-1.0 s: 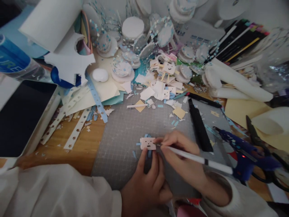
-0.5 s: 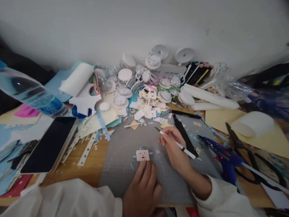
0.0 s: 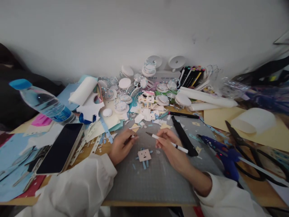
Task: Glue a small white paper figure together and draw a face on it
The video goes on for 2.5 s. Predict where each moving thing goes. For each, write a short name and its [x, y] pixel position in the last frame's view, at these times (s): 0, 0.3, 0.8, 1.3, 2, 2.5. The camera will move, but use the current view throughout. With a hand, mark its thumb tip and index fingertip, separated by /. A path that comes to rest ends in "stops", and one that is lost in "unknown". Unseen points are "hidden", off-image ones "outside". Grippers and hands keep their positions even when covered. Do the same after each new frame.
small paper figure with face and blue limbs: [144, 156] [144, 156] [144, 156] [144, 156] [144, 156] [137, 134]
white marker pen: [168, 143] [164, 149] [161, 152] [158, 156] [173, 138] [165, 142]
translucent pen cap: [134, 137] [136, 140] [141, 148] [139, 154] [155, 125] [153, 128]
left hand: [137, 137]/[137, 140] [138, 141]/[142, 141] [139, 147]/[146, 144] [138, 157]/[136, 161] [142, 164]/[142, 146] [132, 138]/[134, 130]
right hand: [158, 137]/[158, 137] [154, 146]/[157, 148] [150, 150]/[153, 151] [148, 158]/[150, 156] [164, 132]/[164, 133] [158, 138]/[158, 136]

